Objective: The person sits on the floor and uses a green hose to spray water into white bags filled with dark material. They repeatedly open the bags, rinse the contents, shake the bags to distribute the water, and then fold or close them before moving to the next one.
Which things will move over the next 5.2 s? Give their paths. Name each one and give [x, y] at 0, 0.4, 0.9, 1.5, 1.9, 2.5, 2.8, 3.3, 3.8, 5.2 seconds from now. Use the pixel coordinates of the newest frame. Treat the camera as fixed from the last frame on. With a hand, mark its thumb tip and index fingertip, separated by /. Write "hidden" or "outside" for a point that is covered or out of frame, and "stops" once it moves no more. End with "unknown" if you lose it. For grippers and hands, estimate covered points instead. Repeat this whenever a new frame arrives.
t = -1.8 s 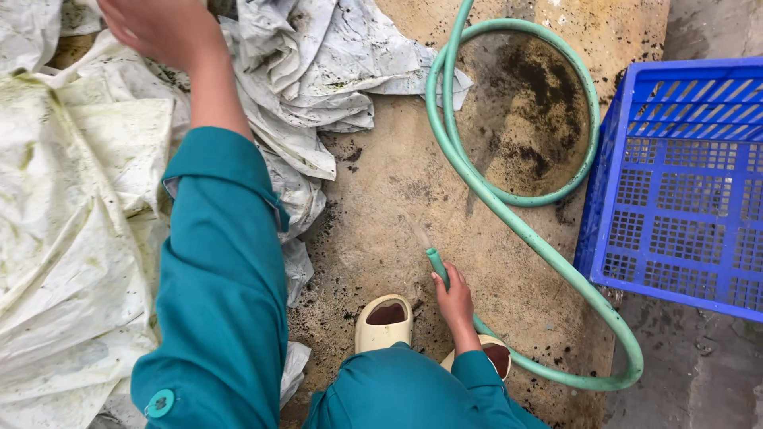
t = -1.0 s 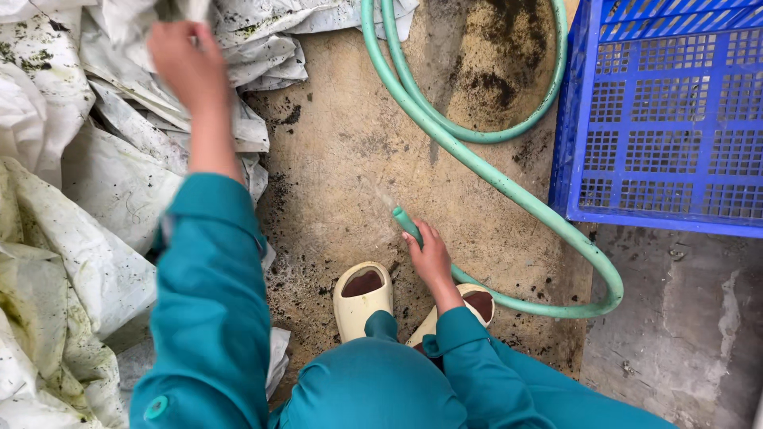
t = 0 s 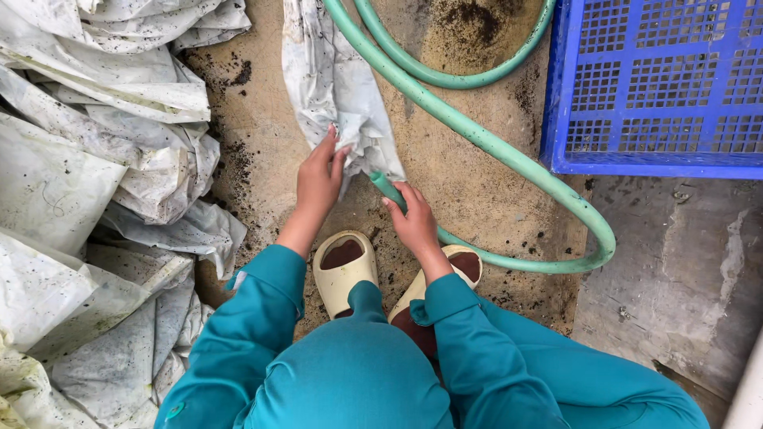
dirty white bag: [334, 89] [345, 105] [340, 100] [356, 96] [350, 102] [364, 119] [370, 127] [405, 144] [419, 144] [374, 119]
left hand: [345, 149]/[340, 140] [325, 166]/[323, 165] [345, 176]/[340, 165] [342, 160]/[347, 156] [345, 148]/[346, 143] [348, 143]/[340, 109] [357, 145]/[347, 144] [325, 143]/[317, 147] [332, 137]/[336, 139] [291, 50]/[281, 59]
right hand: [384, 199]/[393, 185] [383, 207]/[389, 189] [394, 183]/[399, 170] [446, 130]/[450, 127] [385, 209]/[386, 192] [389, 200]/[395, 186] [391, 199]/[397, 185] [376, 205]/[375, 194] [376, 203]/[378, 189] [344, 173]/[357, 172]

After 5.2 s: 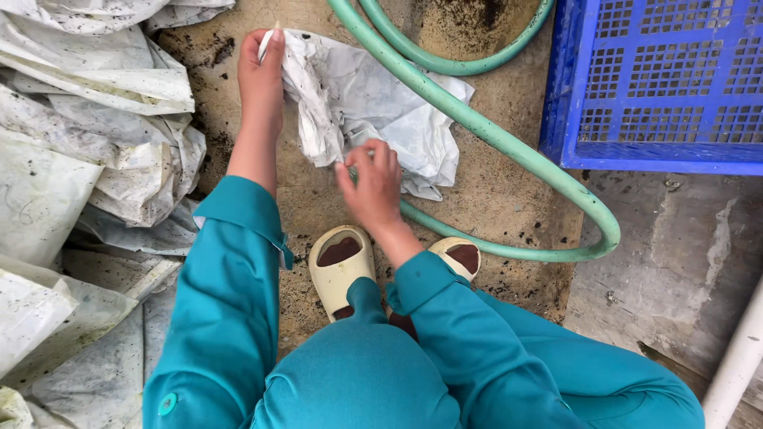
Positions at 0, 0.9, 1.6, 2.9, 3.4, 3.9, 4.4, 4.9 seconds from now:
dirty white bag: [370, 110] [423, 145] [379, 127] [343, 84] [339, 90] [344, 87] [342, 87] [339, 91]
left hand: [280, 35]/[269, 44] [372, 158]/[360, 153] [326, 122]/[313, 98] [350, 151]/[354, 142] [347, 148]/[347, 141] [358, 147]/[362, 137] [364, 133]/[372, 119] [389, 172]/[393, 164]
right hand: [340, 168]/[354, 167] [368, 196]/[380, 191] [379, 183]/[393, 181] [384, 166]/[387, 149] [395, 166]/[395, 152] [371, 175]/[374, 153] [378, 172]/[379, 174] [376, 166]/[371, 169]

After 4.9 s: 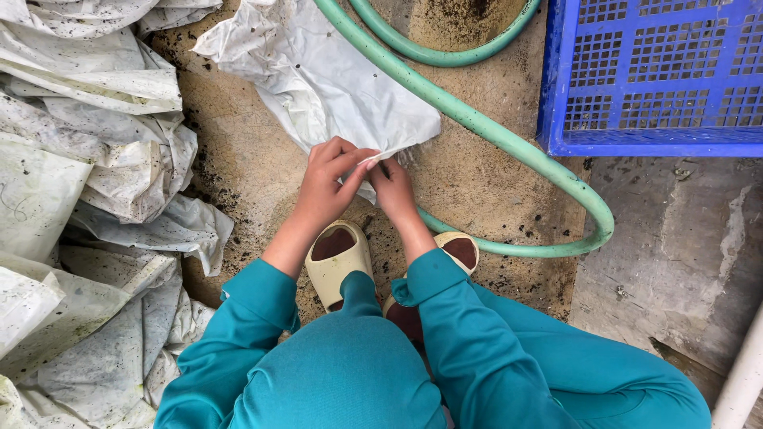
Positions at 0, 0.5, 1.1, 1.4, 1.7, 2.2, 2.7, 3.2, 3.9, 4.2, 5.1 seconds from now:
dirty white bag: [324, 83] [332, 92] [334, 92] [333, 95] [336, 99] [339, 106] [343, 103] [347, 106] [323, 91] [313, 98] [280, 121]
left hand: [373, 162]/[377, 154] [385, 196]/[386, 192] [359, 169]/[357, 174] [383, 188]/[383, 190] [391, 200]/[386, 203] [397, 215]/[391, 217] [351, 180]/[342, 127] [373, 157]/[378, 143] [257, 5]/outside unknown
right hand: [366, 158]/[363, 162] [383, 175]/[382, 163] [356, 170]/[359, 154] [356, 184]/[359, 182] [357, 180]/[356, 176] [360, 174]/[352, 169] [350, 188]/[356, 166] [377, 179]/[376, 175] [380, 157]/[383, 157] [374, 156]/[379, 154] [279, 98]/[280, 89]

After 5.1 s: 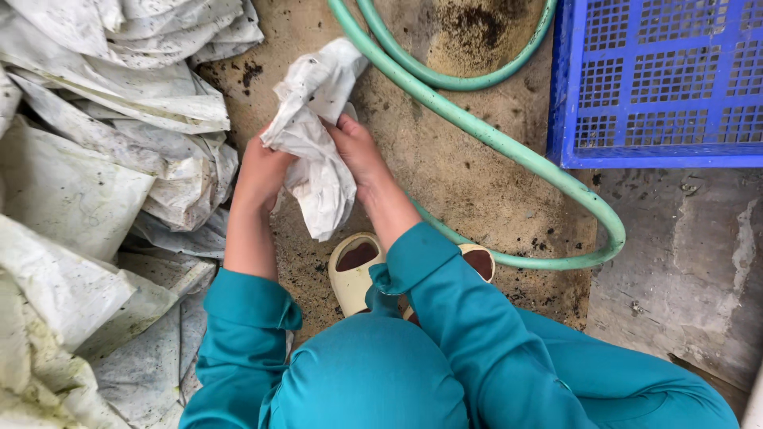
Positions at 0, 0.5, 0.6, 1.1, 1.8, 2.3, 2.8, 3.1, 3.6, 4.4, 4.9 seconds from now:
dirty white bag: [312, 137] [334, 139] [344, 131] [349, 136] [335, 130] [318, 123] [340, 110] [360, 127] [363, 150] [344, 143] [349, 135]
left hand: [304, 130]/[295, 109] [323, 121]/[320, 101] [301, 113]/[299, 96] [327, 159]/[309, 114] [337, 161]/[327, 162] [276, 169]/[199, 166] [300, 164]/[273, 119] [336, 170]/[330, 156] [336, 183]/[332, 162] [257, 166]/[283, 132] [287, 152]/[281, 158]
right hand: [314, 117]/[314, 109] [341, 112]/[337, 97] [371, 107]/[369, 88] [394, 132]/[404, 89] [385, 167]/[377, 132] [398, 115]/[419, 103] [398, 165]/[384, 136] [385, 203]/[384, 203] [380, 209]/[375, 208] [410, 138]/[406, 111] [397, 180]/[422, 144]

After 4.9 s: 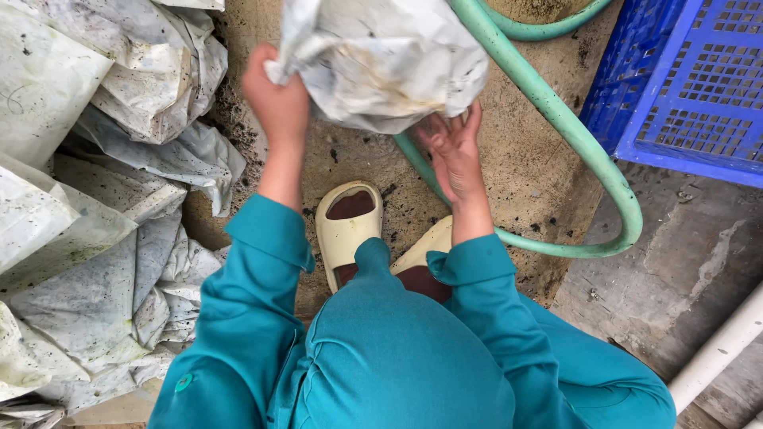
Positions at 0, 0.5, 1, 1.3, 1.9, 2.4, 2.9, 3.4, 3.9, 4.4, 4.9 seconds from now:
dirty white bag: [384, 57] [370, 55] [394, 66] [385, 60] [393, 71] [365, 83] [391, 101] [416, 54] [352, 22] [359, 8] outside
left hand: [300, 61]/[294, 68] [336, 81]/[315, 45] [342, 78]/[314, 24] [357, 76]/outside [302, 93]/[288, 60] [286, 44]/[279, 26] [300, 100]/[276, 75] [373, 109]/[397, 82] [345, 33]/[329, 15] outside [331, 39]/[328, 28]
right hand: [428, 127]/[465, 90] [407, 85]/[436, 58] [476, 112]/[461, 81] [420, 104]/[428, 77] [472, 102]/[490, 97] [432, 117]/[451, 95] [491, 86]/[497, 78] [451, 138]/[471, 74] [393, 73]/[405, 61] [472, 57]/[471, 87] [444, 35]/outside

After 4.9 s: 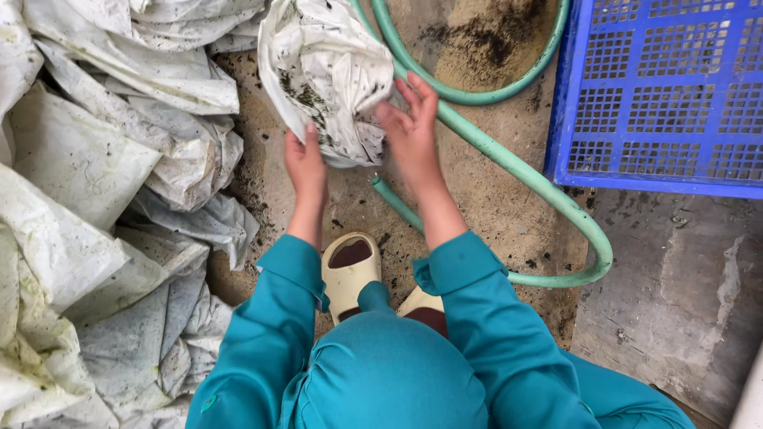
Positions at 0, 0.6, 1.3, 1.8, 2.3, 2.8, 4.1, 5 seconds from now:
dirty white bag: [324, 77] [320, 69] [370, 41] [365, 51] [347, 68] [354, 46] [365, 42] [349, 96]
left hand: [313, 124]/[313, 117] [225, 82]/[227, 75] [241, 65]/[257, 76] [262, 90]/[259, 89] [286, 105]/[288, 116] [210, 73]/[227, 80] [240, 56]/[257, 61] outside
right hand: [380, 111]/[401, 82] [424, 60]/[441, 82] [530, 29]/[542, 78] [430, 94]/[506, 38] [411, 75]/[433, 22] [458, 54]/[464, 55] [472, 104]/outside [399, 182]/[411, 164]

